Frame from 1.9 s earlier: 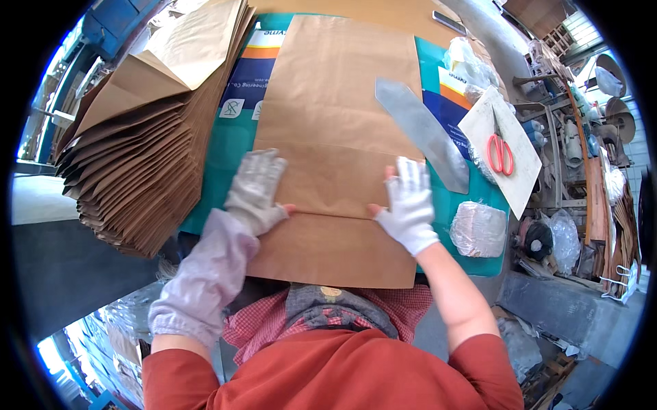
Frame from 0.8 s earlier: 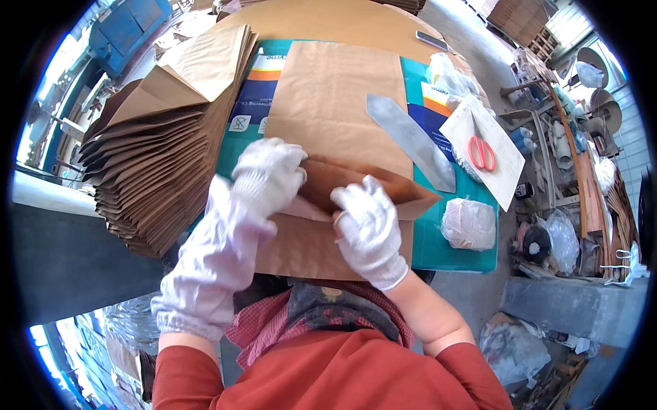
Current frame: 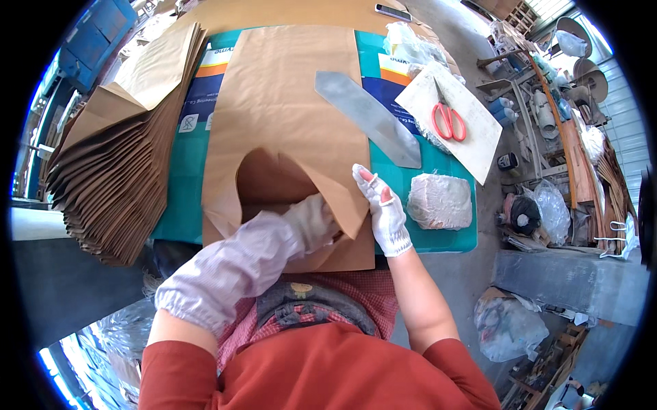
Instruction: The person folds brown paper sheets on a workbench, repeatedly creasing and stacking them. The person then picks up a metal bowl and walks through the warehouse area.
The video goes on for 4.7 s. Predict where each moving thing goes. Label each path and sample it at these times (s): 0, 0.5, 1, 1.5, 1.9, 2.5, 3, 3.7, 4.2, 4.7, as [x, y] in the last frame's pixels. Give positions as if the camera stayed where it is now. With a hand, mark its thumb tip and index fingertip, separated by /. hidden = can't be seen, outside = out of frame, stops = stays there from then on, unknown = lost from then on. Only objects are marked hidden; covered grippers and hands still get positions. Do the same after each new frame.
brown paper bag: [289, 138] [290, 137] [295, 137] [281, 140] [286, 138] [285, 128] [271, 132] [293, 131] [298, 129] [281, 130]
flat metal folding template: [370, 117] [370, 117] [370, 117] [370, 117] [370, 117] [305, 134] [273, 205] [286, 203] [287, 202] [277, 205]
left hand: [337, 232]/[347, 210] [298, 171]/[298, 142] [228, 150]/[246, 132] [242, 221]/[234, 183] [251, 229]/[247, 188] [281, 208]/[269, 163] [244, 242]/[241, 217] [238, 241]/[241, 215] [238, 241]/[243, 216] [242, 231]/[246, 218]
right hand: [388, 187]/[362, 173] [328, 207]/[338, 173] [331, 212]/[341, 179] [298, 186]/[310, 154] [318, 163]/[325, 142] [355, 144]/[361, 137] [321, 181]/[324, 178] [291, 225]/[292, 187] [291, 227]/[291, 188] [333, 228]/[328, 221]

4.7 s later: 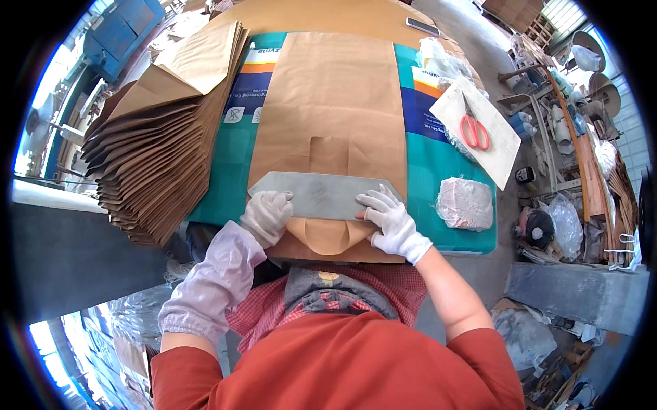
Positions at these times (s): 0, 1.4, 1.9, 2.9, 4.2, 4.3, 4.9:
brown paper bag: [332, 128] [336, 127] [341, 130] [186, 90] [190, 65] stops
brown paper bag: [375, 254] [375, 254] [375, 254] [375, 254] [329, 117] stops
flat metal folding template: [324, 196] [323, 198] [416, 140] [422, 141] stops
left hand: [285, 219]/[290, 206] [277, 204]/[266, 177] [262, 178]/[260, 174] [90, 139]/[92, 131] [241, 203]/[249, 194] [255, 185]/[247, 191] [259, 174]/[254, 184]
right hand: [372, 222]/[369, 214] [366, 203]/[381, 177] [401, 196]/[406, 185] [219, 149]/[222, 135] [403, 206]/[409, 205] [403, 197]/[412, 203] [407, 193]/[415, 182]

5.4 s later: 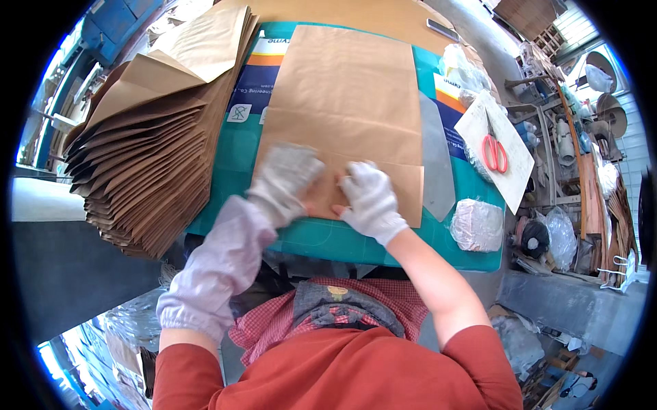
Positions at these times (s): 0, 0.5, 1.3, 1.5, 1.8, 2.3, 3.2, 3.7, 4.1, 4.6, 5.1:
brown paper bag: [346, 121] [349, 122] [350, 125] [357, 124] [358, 142] [352, 138] [354, 140] [331, 137] [329, 139] [333, 137] [338, 132]
left hand: [309, 210]/[319, 177] [298, 200]/[296, 153] [301, 208]/[308, 171] [313, 172]/[314, 144] [305, 218]/[310, 197] [374, 242]/[378, 222] [345, 193]/[341, 168] [279, 221]/[273, 181] [292, 221]/[282, 179] [336, 210]/[315, 165] [350, 202]/[318, 159]
right hand: [336, 206]/[346, 173] [391, 213]/[406, 180] [355, 229]/[357, 199] [354, 249]/[354, 239] [431, 256]/[413, 221] [425, 219]/[408, 198] [381, 239]/[393, 208] [345, 208]/[362, 174] [346, 207]/[362, 176] [349, 206]/[362, 177] [426, 167]/[454, 165]

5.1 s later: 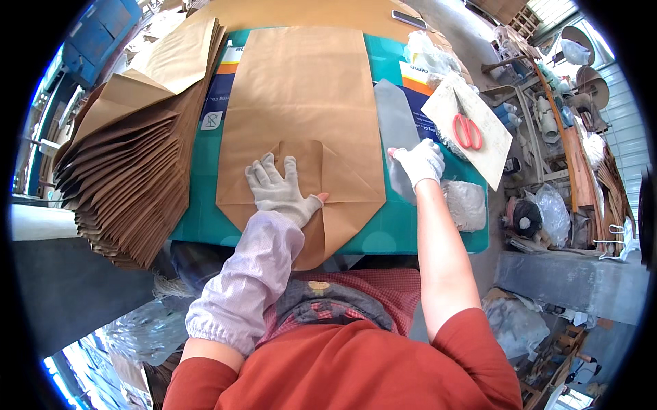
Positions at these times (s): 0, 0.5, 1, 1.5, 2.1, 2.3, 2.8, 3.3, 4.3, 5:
brown paper bag: [303, 128] [298, 115] [292, 125] [293, 128] [306, 125] [304, 127] [301, 131] [302, 122] [301, 124] [306, 113]
flat metal folding template: [398, 133] [316, 168] [294, 205] [287, 206] [302, 202] [300, 202] [295, 203] [303, 191] [300, 206] [300, 209]
left hand: [322, 194]/[287, 156] [316, 185]/[290, 154] [254, 242]/[244, 214] [256, 241]/[253, 217] [249, 243]/[256, 216] [249, 242]/[255, 216] [254, 239]/[260, 219] [265, 213]/[250, 187] [287, 241]/[298, 197] [318, 300]/[349, 249]
right hand: [397, 152]/[426, 147] [379, 170]/[373, 160] [335, 184]/[334, 181] [329, 183]/[329, 180] [309, 226]/[308, 188] [307, 226]/[308, 189] [337, 212]/[331, 205] [343, 212]/[357, 188] [326, 230]/[321, 197] [321, 254]/[325, 240]

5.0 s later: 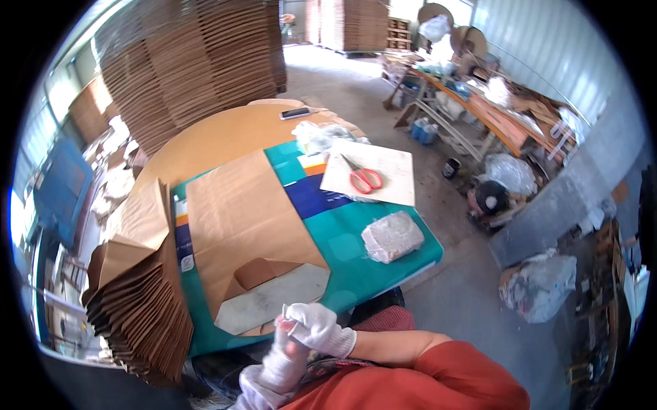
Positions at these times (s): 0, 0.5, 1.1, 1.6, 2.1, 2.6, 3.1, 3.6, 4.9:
greyish knit work glove: [285, 354] [306, 351] [333, 292] [329, 286] [329, 286] [329, 286] [324, 287] [341, 296] [335, 253]
white knit work glove: hidden hidden hidden [314, 337] [335, 338] [332, 332] [335, 273] [353, 292] [338, 246]
left hand: [281, 342]/[302, 309] [311, 364]/[335, 312] [273, 369]/[275, 357] [265, 302]/[274, 314] [271, 287]/[275, 298] [278, 289]/[281, 303] [318, 304]/[319, 306] [357, 321]/[353, 305] [246, 324]/[225, 301]
right hand: [286, 320]/[287, 311] [323, 296]/[334, 299] [329, 249]/[344, 247] [296, 314]/[269, 318] [333, 365]/[316, 343] [381, 377]/[361, 344] [353, 315]/[350, 312] [363, 329]/[369, 307] [346, 279]/[340, 257]

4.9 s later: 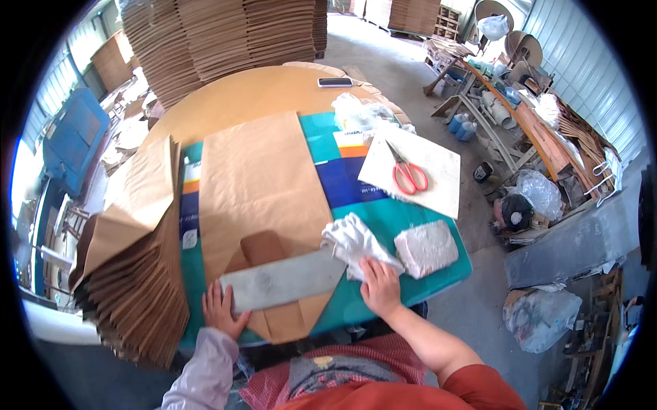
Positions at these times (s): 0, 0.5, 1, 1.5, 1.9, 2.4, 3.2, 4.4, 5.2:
brown paper bag: [262, 210] [262, 210] [262, 210] [262, 210] [262, 210] [270, 210] [263, 211] [106, 208] [137, 239]
flat metal folding template: [282, 280] [282, 280] [282, 280] [282, 280] [280, 286] [271, 289] [425, 176] [317, 144] [317, 144]
greyish knit work glove: [357, 251] [351, 255] [364, 94] [365, 89] [365, 89] [365, 89] [365, 89] hidden hidden
white knit work glove: [361, 244] [357, 250] [367, 90] [367, 84] [367, 84] [367, 84] [367, 84] hidden hidden
left hand: [247, 314]/[227, 286] [248, 331]/[232, 301] [250, 334]/[234, 304] [254, 325]/[238, 296] [237, 307]/[226, 298] [228, 315]/[219, 305] [231, 302]/[232, 303] [131, 297]/[119, 278] [123, 298]/[116, 286]
right hand: [365, 283]/[364, 260] [381, 257]/[372, 244] [388, 100]/[376, 91] [347, 289]/[357, 260] [338, 278]/[342, 256] [315, 284]/[312, 268] [414, 227]/[421, 230] [89, 277]/[93, 273] [163, 202]/[161, 204]

